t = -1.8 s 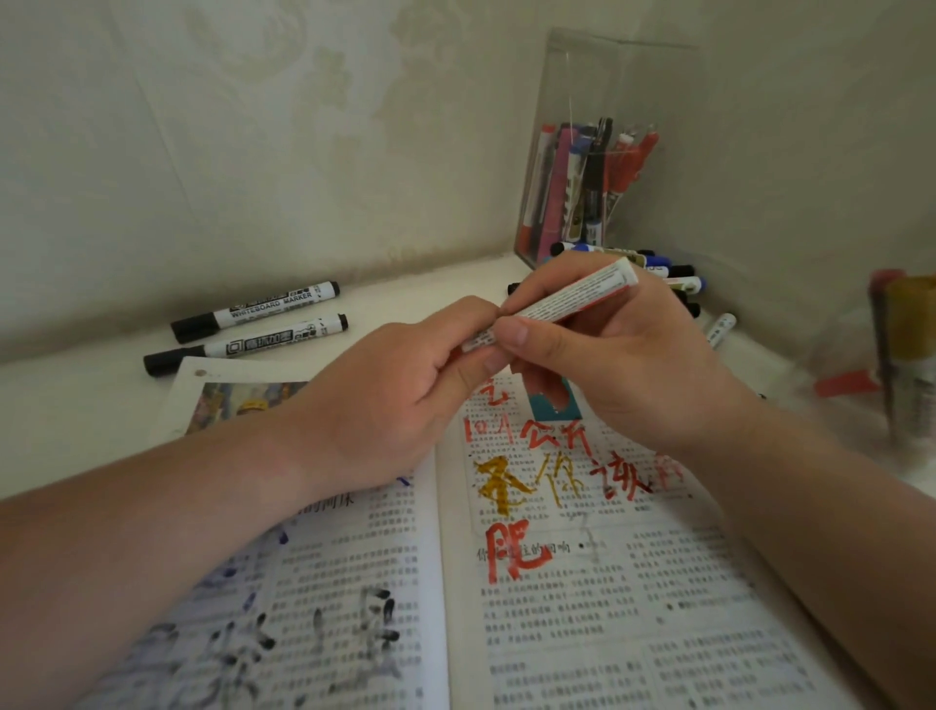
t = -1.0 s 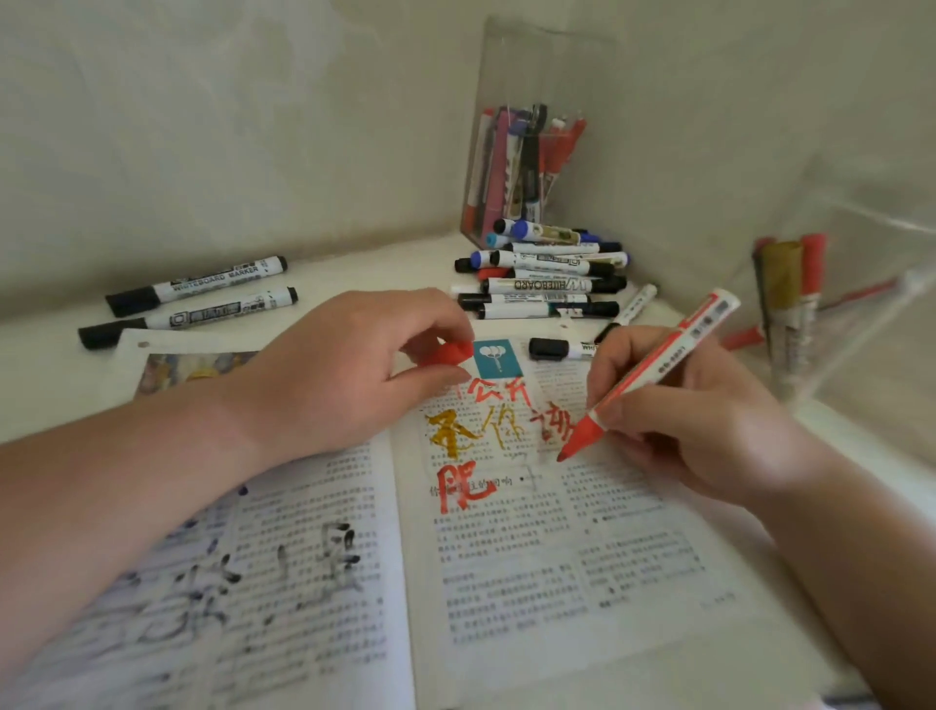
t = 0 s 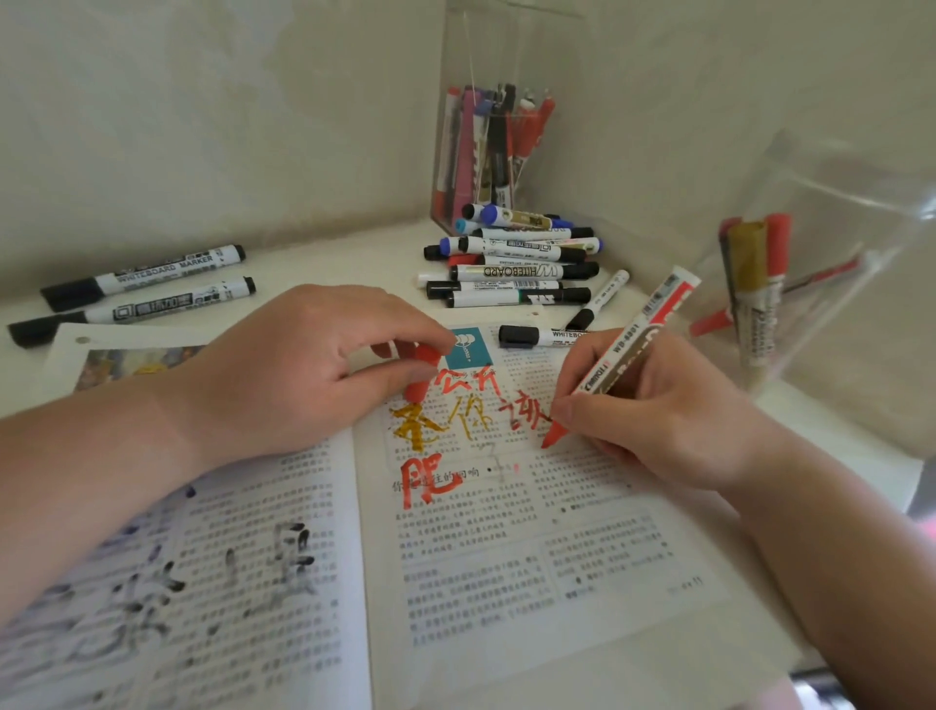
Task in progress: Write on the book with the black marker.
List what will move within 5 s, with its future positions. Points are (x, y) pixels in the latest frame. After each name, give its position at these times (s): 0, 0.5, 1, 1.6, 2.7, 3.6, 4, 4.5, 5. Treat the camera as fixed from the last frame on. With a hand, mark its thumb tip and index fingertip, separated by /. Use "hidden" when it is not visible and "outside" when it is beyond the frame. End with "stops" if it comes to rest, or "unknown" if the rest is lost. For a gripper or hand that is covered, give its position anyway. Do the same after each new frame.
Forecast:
red marker: (623, 356) (613, 372) (614, 362) (655, 310) (437, 277) (428, 279) (420, 266) (238, 294) (208, 296)
red marker cap: (421, 370) (421, 374) (421, 372) (412, 367) (402, 350) (401, 350) (373, 322) (274, 318) (186, 314)
left hand: (435, 367)/(456, 335) (439, 381)/(450, 347) (443, 390)/(453, 349) (445, 402)/(462, 321) (446, 380)/(443, 221) (437, 383)/(437, 234) (412, 328)/(421, 291) (219, 298)/(227, 285) (258, 255)/(262, 259)
right hand: (549, 410)/(563, 419) (537, 421)/(554, 429) (544, 412)/(565, 418) (557, 353)/(563, 348) (404, 304)/(415, 319) (391, 321)/(406, 318) (439, 254)/(449, 235) (401, 339)/(416, 346) (461, 294)/(467, 294)

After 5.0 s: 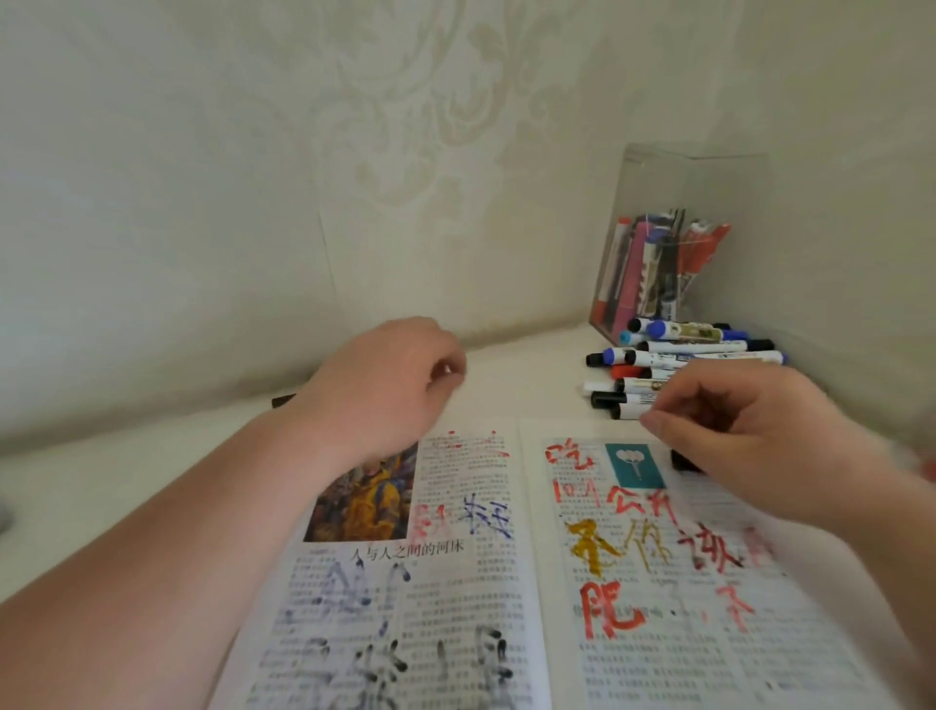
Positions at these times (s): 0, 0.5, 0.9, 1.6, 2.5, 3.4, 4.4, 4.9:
red marker: (413, 397) (390, 398) stops
red marker cap: (406, 418) (348, 408) stops
black whiteboard marker: (687, 461) (744, 473) (675, 440) (693, 369) (774, 505) (827, 520) (887, 530) (894, 522)
black marker cap: (684, 461) (697, 471) (624, 430) hidden hidden (657, 489) (668, 490) (648, 492)
left hand: (461, 372)/(463, 374) (672, 475)/(637, 483) (661, 437)/(666, 414) (658, 404)/(667, 398) (592, 459)/(648, 459) (674, 508)/(687, 484) (677, 495)/(679, 468) (670, 509)/(666, 493)
right hand: (642, 422)/(650, 424) (723, 476)/(687, 451) (643, 448)/(628, 429) (685, 364)/(689, 363) (722, 465)/(710, 518) (749, 549)/(767, 554) (777, 560)/(791, 566) (788, 558)/(811, 571)

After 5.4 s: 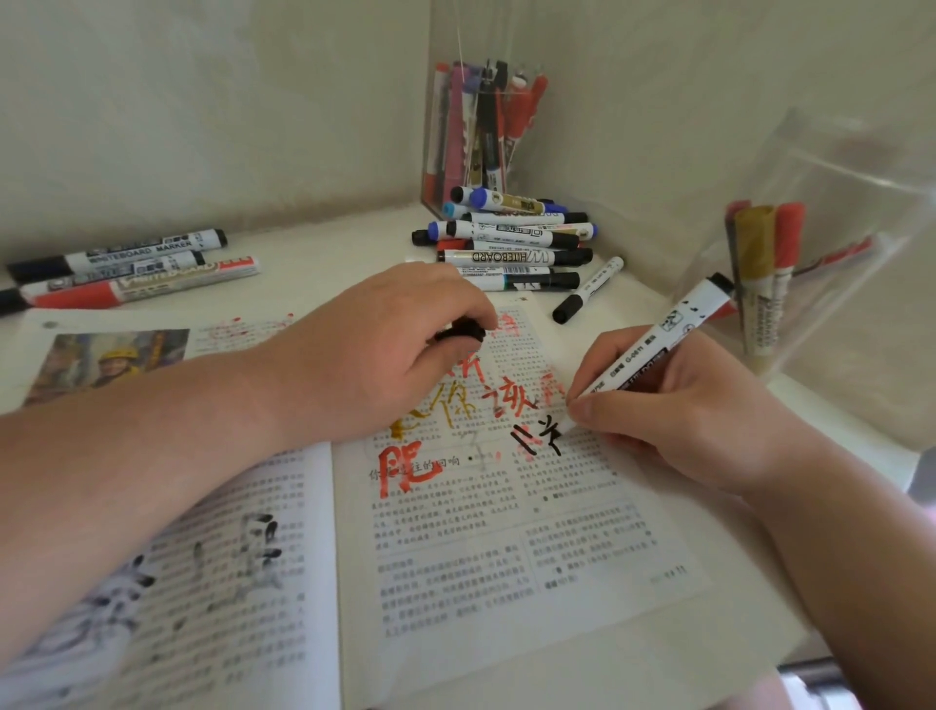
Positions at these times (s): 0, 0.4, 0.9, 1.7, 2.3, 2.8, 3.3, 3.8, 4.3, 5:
black whiteboard marker: (649, 353) (651, 355) (654, 350) (586, 169) (551, 225) (482, 277) (481, 273) (478, 270) outside (806, 259)
black marker cap: (462, 331) (463, 344) (450, 350) (427, 246) (456, 262) (450, 349) (446, 338) (453, 333) outside hidden
left hand: (478, 333)/(493, 323) (478, 359)/(488, 329) (470, 359)/(491, 335) (435, 262)/(444, 231) (452, 290)/(449, 257) (477, 345)/(473, 239) (469, 321)/(474, 234) (479, 317)/(474, 251) (497, 315)/(490, 326) (438, 280)/(435, 312)
right hand: (561, 414)/(581, 413) (564, 415)/(583, 417) (586, 414)/(596, 416) (521, 196)/(540, 184) (480, 239)/(496, 244) (430, 306)/(434, 306) (471, 224)/(513, 150) (475, 218)/(491, 146) outside (561, 238)/(561, 250)

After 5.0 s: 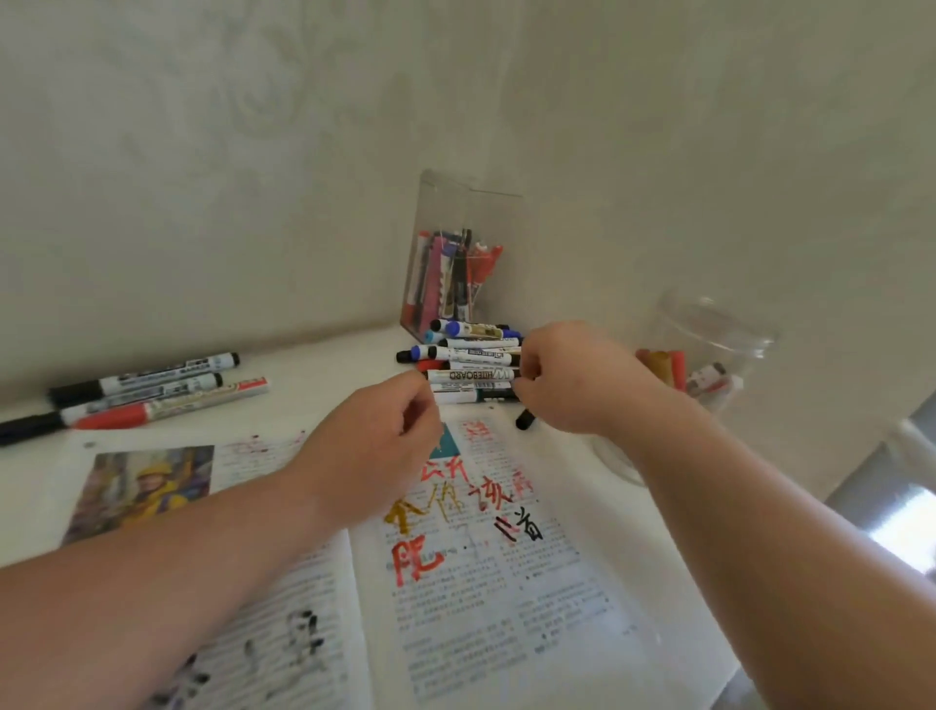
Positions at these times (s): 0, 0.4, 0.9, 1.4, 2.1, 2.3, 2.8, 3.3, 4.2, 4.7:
black whiteboard marker: (532, 411) (497, 397) (450, 377) (486, 385) (566, 366) (582, 431) (609, 448) (609, 454) (610, 458) (603, 407)
black marker cap: (525, 419) (511, 413) (488, 403) (462, 414) (429, 427) (435, 428) (450, 431) (458, 440) (467, 432) (460, 431)
left hand: (434, 403)/(433, 429) (454, 384)/(439, 412) (472, 391)/(487, 445) (467, 421)/(495, 402) (471, 437)/(476, 410) (434, 445)/(478, 419) (473, 461)/(465, 431) (476, 462)/(481, 433) (479, 452)/(483, 432) (475, 453)/(476, 400)
right hand: (523, 369)/(524, 379) (520, 403)/(525, 378) (494, 413)/(515, 402) (457, 382)/(450, 375) (517, 356)/(540, 370) (548, 442)/(537, 439) (561, 475)/(572, 466) (563, 480)/(574, 477) (567, 496)/(580, 489) (552, 429)/(559, 421)

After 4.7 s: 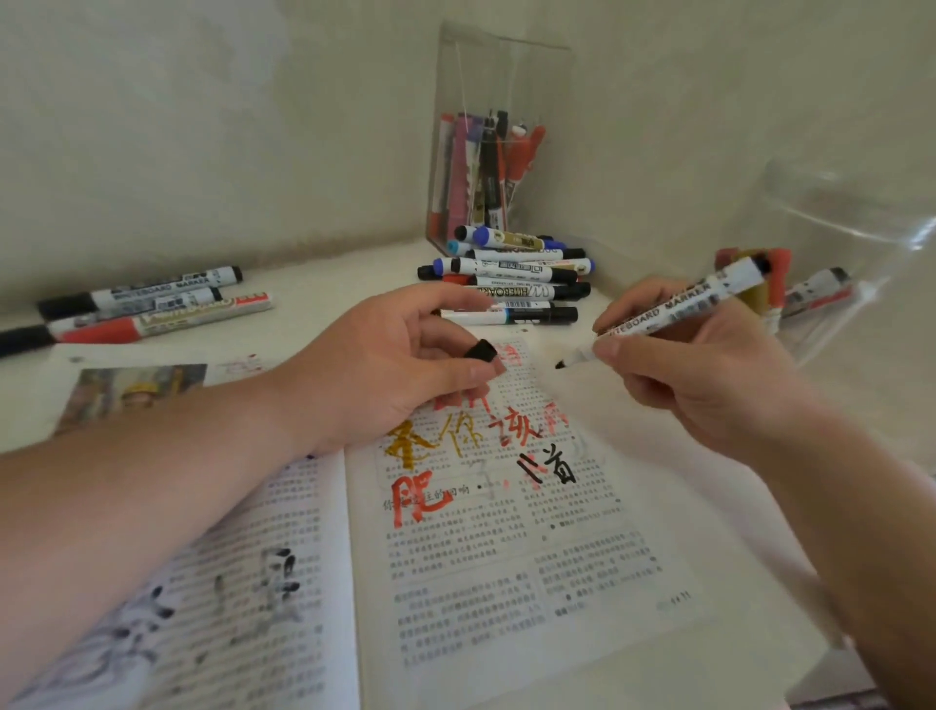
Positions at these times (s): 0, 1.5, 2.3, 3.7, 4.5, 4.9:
black whiteboard marker: (665, 312) (467, 277) (202, 209) (112, 312) stops
black marker cap: (480, 353) (449, 357) (85, 226) hidden hidden hidden
black marker with green band: (509, 315) (509, 315) (509, 315) (520, 345) (532, 300) (608, 248)
black marker cap: (562, 315) hidden hidden (550, 402) (474, 367) (436, 349)
left hand: (492, 378)/(499, 315) (475, 373)/(476, 310) (325, 276)/(316, 265) (491, 352)/(476, 236) (490, 326)/(509, 326) (508, 343)/(515, 295)
right hand: (594, 351)/(603, 340) (457, 286)/(473, 306) (294, 178)/(282, 182) (481, 302)/(471, 289) (491, 286)/(506, 307) (570, 259)/(600, 270)

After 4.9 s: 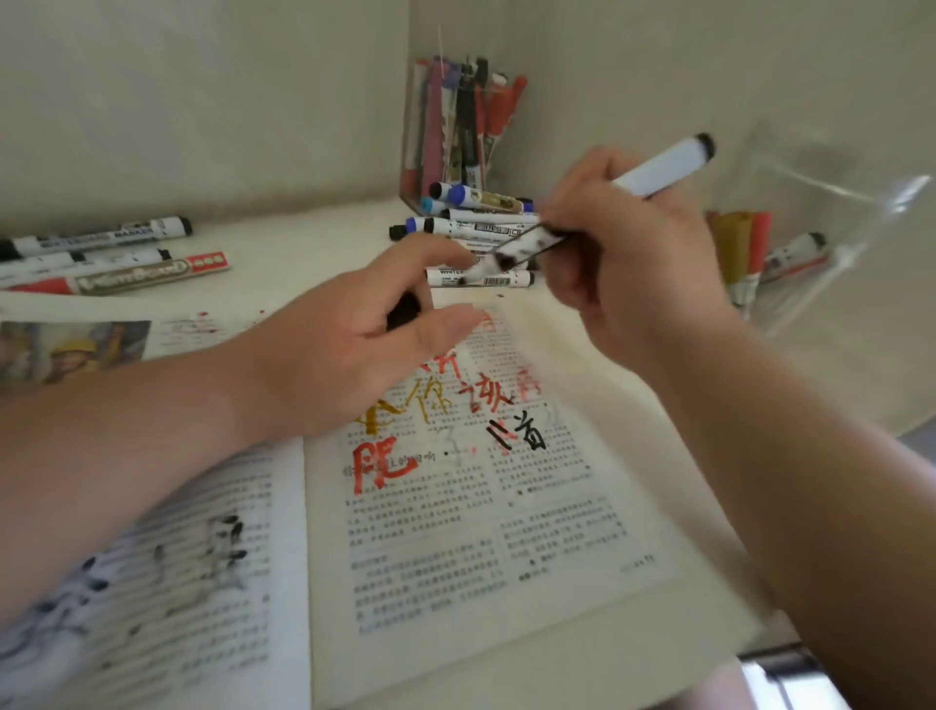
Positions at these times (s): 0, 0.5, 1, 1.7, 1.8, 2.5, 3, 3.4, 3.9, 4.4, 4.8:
black marker with green band: (588, 209) (661, 325) (644, 345) (654, 334) (655, 332) (668, 311) (496, 225) (475, 258) (466, 239) (457, 236) (442, 223)
black marker cap: (404, 310) (431, 325) (430, 346) (430, 334) (442, 333) (446, 348) (439, 338) (442, 337) (422, 307) (383, 260) (360, 218)
left hand: (477, 301)/(487, 251) (457, 348)/(495, 284) (454, 363)/(487, 344) (441, 340)/(482, 327) (450, 344)/(480, 324) (460, 380)/(481, 298) (459, 362)/(467, 228) (457, 361)/(463, 233) (432, 326)/(444, 281) (410, 256)/(425, 235) (364, 212)/(341, 187)
right hand: (546, 212)/(577, 224) (586, 367)/(600, 370) (573, 383)/(590, 391) (583, 372)/(608, 379) (574, 366)/(600, 377) (584, 342)/(608, 358) (439, 269)/(454, 275) (414, 301)/(442, 307) (467, 199)/(506, 160) (526, 194)/(519, 200) (508, 216)/(504, 212)

